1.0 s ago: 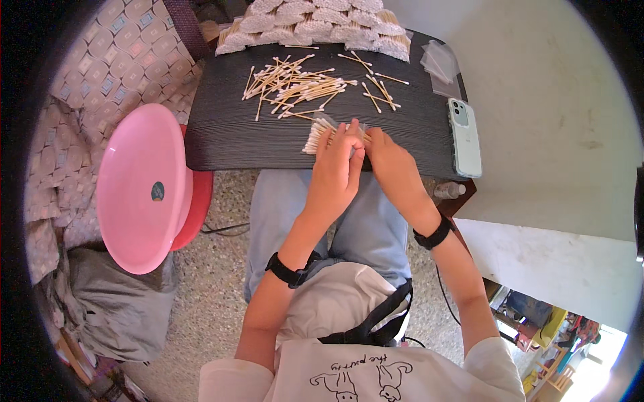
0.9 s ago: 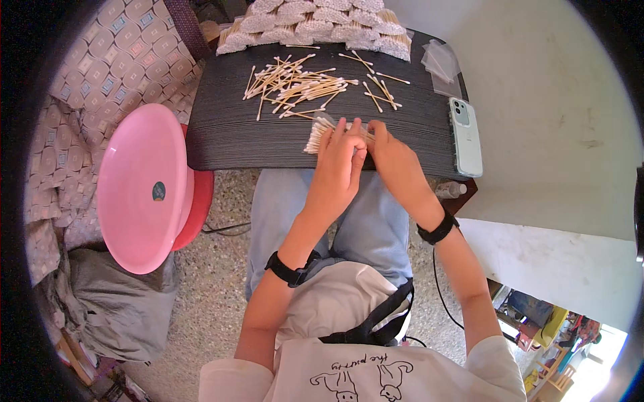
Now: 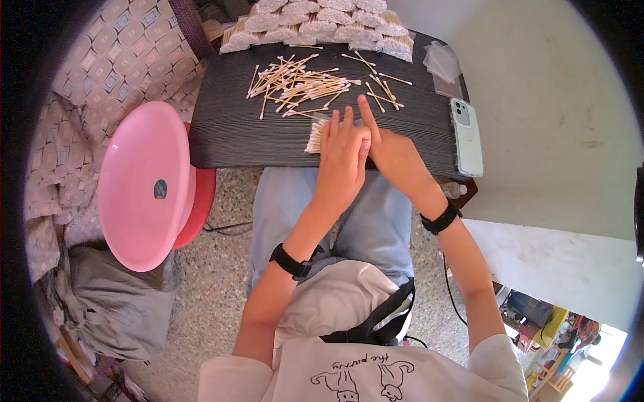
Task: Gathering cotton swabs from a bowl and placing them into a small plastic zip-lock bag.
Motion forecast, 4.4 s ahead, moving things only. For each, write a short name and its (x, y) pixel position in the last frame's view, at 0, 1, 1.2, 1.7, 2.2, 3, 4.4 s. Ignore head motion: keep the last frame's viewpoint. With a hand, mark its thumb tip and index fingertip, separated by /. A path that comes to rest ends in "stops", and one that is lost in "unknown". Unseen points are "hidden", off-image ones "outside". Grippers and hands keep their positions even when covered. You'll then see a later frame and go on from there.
left hand: (369, 140)/(362, 132) (365, 143)/(366, 138) (361, 141)/(361, 135) (350, 141)/(352, 138) (359, 156)/(353, 137) (360, 146)/(365, 131) (356, 140)/(357, 126)
right hand: (367, 144)/(366, 100) (366, 142)/(382, 95) (373, 147)/(382, 118) (367, 144)/(371, 124) (361, 148)/(361, 129) (378, 153)/(376, 151) (381, 101)/(391, 78)

